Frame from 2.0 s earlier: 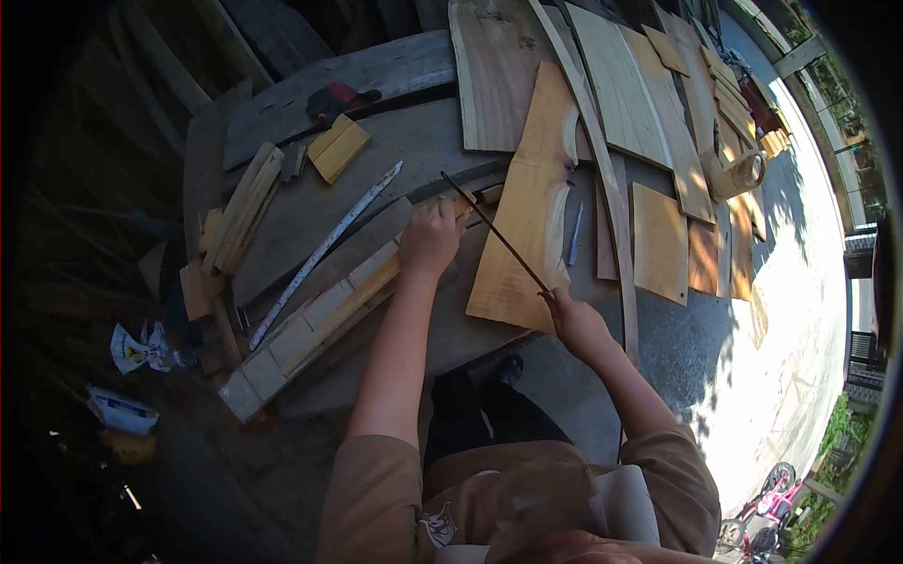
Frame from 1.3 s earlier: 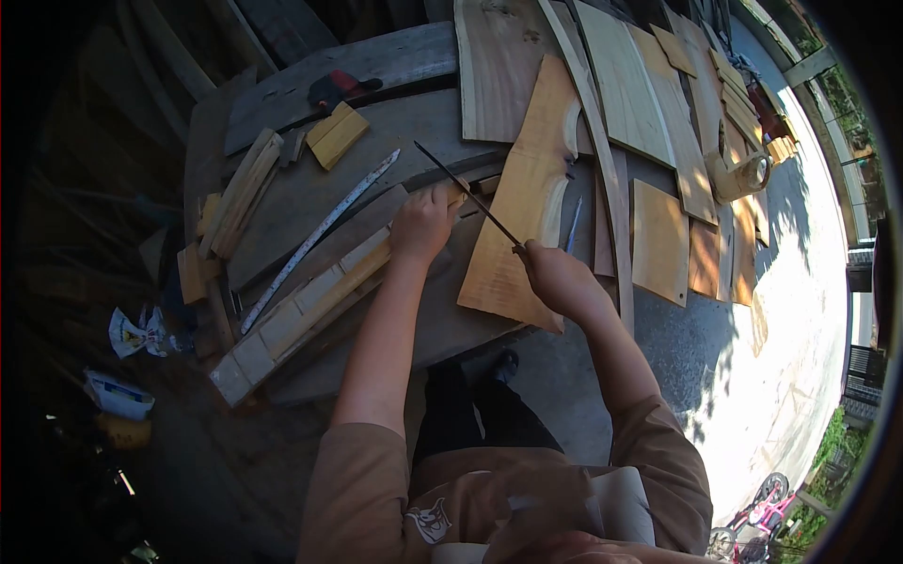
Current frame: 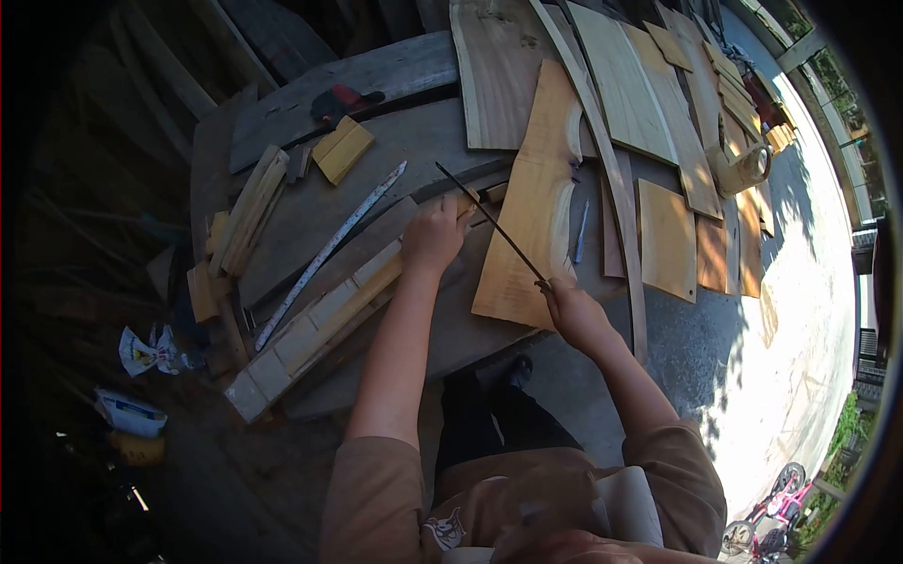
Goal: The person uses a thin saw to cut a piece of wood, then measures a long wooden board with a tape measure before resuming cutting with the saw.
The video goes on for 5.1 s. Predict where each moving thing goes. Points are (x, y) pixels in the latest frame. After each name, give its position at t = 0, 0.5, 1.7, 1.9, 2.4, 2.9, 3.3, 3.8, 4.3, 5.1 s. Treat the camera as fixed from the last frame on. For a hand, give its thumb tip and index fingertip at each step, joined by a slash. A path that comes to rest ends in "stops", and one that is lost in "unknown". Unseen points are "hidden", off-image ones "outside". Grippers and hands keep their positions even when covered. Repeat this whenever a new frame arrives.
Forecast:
thin dark hand saw: (494, 224) (449, 176) (493, 223) (517, 247) (442, 166) (493, 220) (460, 185) (494, 221) (457, 184) (457, 183)
right hand: (546, 293)/(553, 293) (498, 232)/(509, 236) (545, 290)/(552, 290) (568, 313)/(576, 314) (490, 217)/(492, 221) (544, 284)/(552, 290) (510, 238)/(516, 246) (548, 285)/(557, 290) (508, 235)/(515, 241) (508, 232)/(511, 237)

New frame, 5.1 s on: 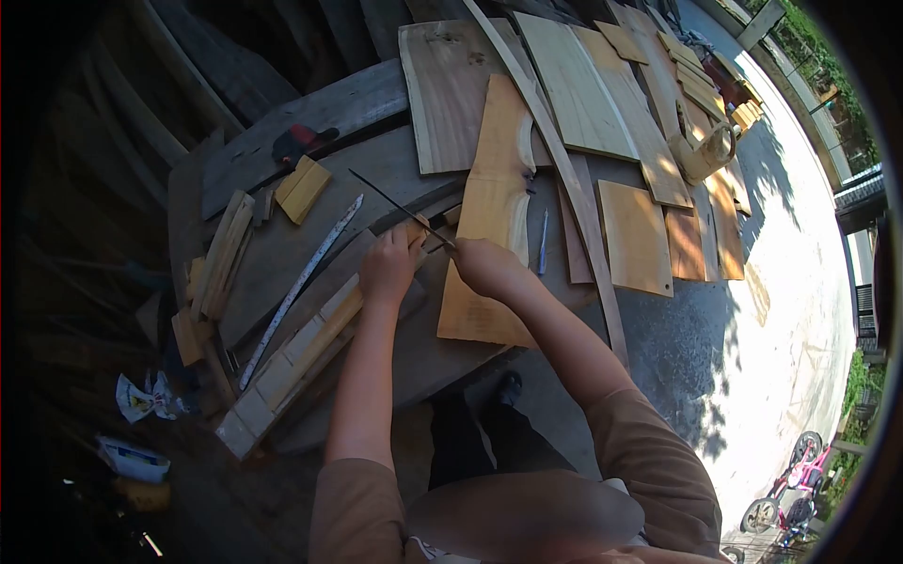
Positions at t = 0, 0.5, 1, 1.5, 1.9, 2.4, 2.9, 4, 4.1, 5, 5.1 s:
thin dark hand saw: (405, 211) (469, 263) (431, 232) (456, 255) (458, 255) (458, 256) (411, 216) (395, 206) (409, 217) (421, 225) (446, 246)
right hand: (459, 254)/(464, 258) (529, 319)/(540, 323) (488, 287)/(498, 289) (517, 314)/(529, 318) (516, 310)/(528, 311) (523, 319)/(523, 306) (471, 264)/(477, 263) (452, 250)/(462, 254) (465, 265)/(475, 269) (479, 283)/(488, 283) (503, 309)/(513, 307)

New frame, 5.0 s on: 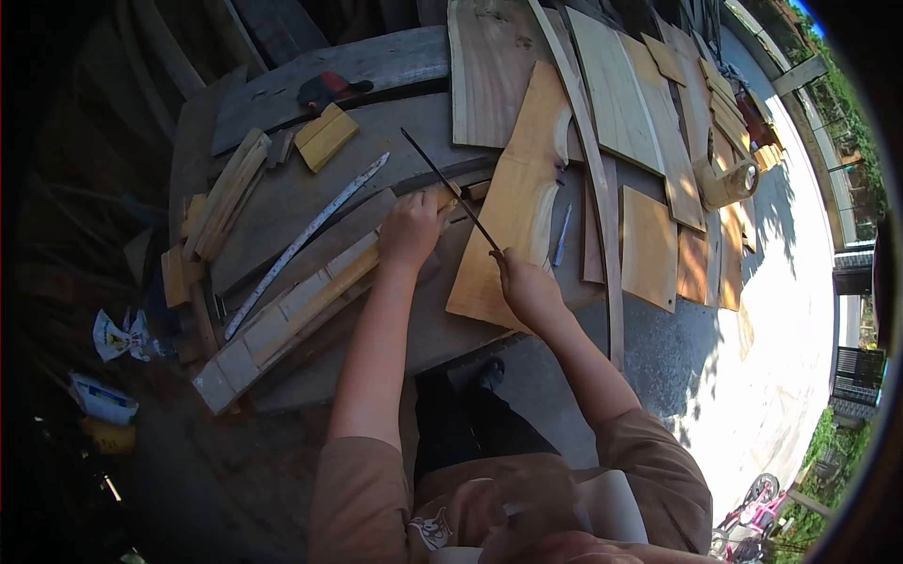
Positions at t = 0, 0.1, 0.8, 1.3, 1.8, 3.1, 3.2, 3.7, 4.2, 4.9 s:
thin dark hand saw: (453, 193) (474, 220) (451, 191) (454, 193) (473, 217) (446, 182) (470, 214) (432, 166) (458, 197) (435, 172)
right hand: (502, 263)/(510, 265) (523, 293)/(531, 293) (502, 264)/(510, 264) (506, 260)/(514, 265) (519, 287)/(527, 286) (500, 248)/(505, 252) (525, 284)/(531, 285) (482, 221)/(488, 227) (509, 260)/(515, 264) (485, 225)/(492, 231)

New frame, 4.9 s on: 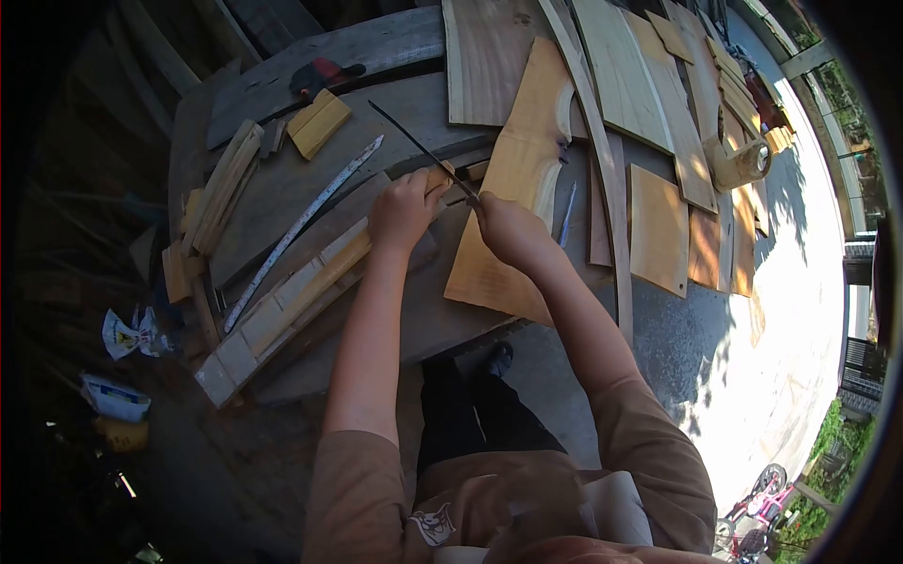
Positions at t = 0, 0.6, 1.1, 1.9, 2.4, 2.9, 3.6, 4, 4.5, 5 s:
thin dark hand saw: (426, 152) (426, 151) (471, 197) (436, 156) (463, 188) (499, 241) (501, 234) (429, 151) (440, 164) (506, 252)
right hand: (481, 206)/(490, 212) (485, 213)/(492, 216) (532, 272)/(536, 273) (489, 220)/(489, 221) (516, 258)/(521, 258) (553, 312)/(555, 310) (559, 311)/(563, 308) (485, 218)/(490, 219) (492, 231)/(501, 235) (558, 328)/(566, 327)

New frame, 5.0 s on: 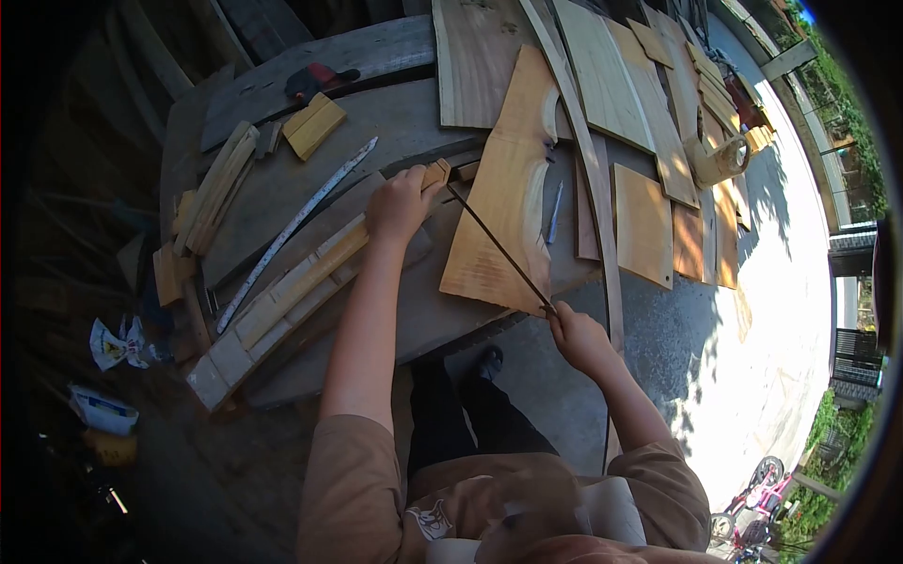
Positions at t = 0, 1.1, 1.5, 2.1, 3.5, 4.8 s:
thin dark hand saw: (499, 245) (524, 239) (455, 168) (408, 148) (423, 158) (436, 173)
left hand: (440, 184)/(421, 177) (434, 211)/(406, 178) (440, 199)/(406, 176) stops
right hand: (552, 316)/(559, 316) (559, 324)/(560, 326) (499, 231)/(505, 233) (458, 203)/(469, 204) (474, 211)/(483, 217) (490, 219)/(500, 227)

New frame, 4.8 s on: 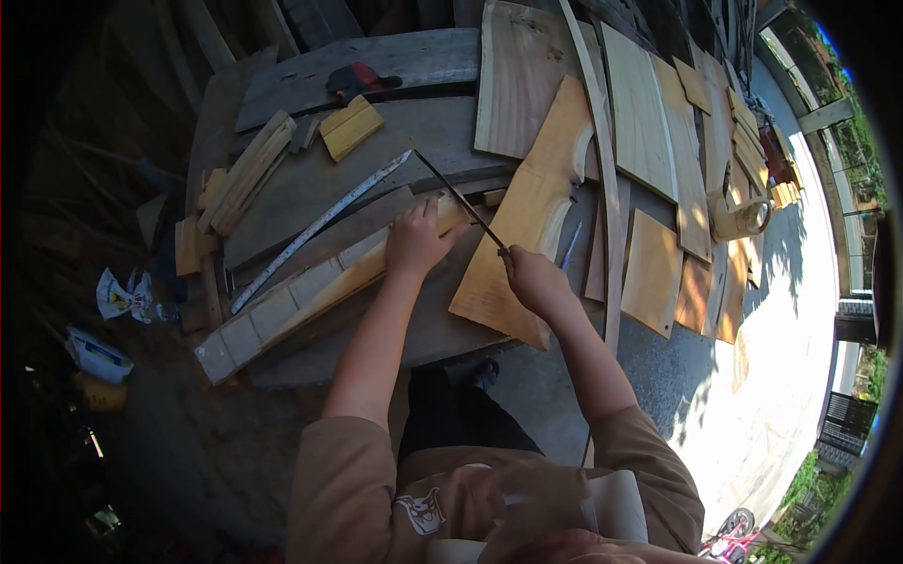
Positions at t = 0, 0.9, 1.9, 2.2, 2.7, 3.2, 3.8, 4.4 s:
thin dark hand saw: (463, 202) (447, 182) (477, 219) (472, 211) (497, 243) (460, 201) (440, 177) (457, 182)
right hand: (506, 255)/(515, 262) (490, 231)/(494, 238) (521, 278)/(530, 285) (517, 266)/(526, 275) (543, 305)/(550, 314) (505, 260)/(515, 268) (481, 230)/(489, 236) (491, 238)/(502, 247)

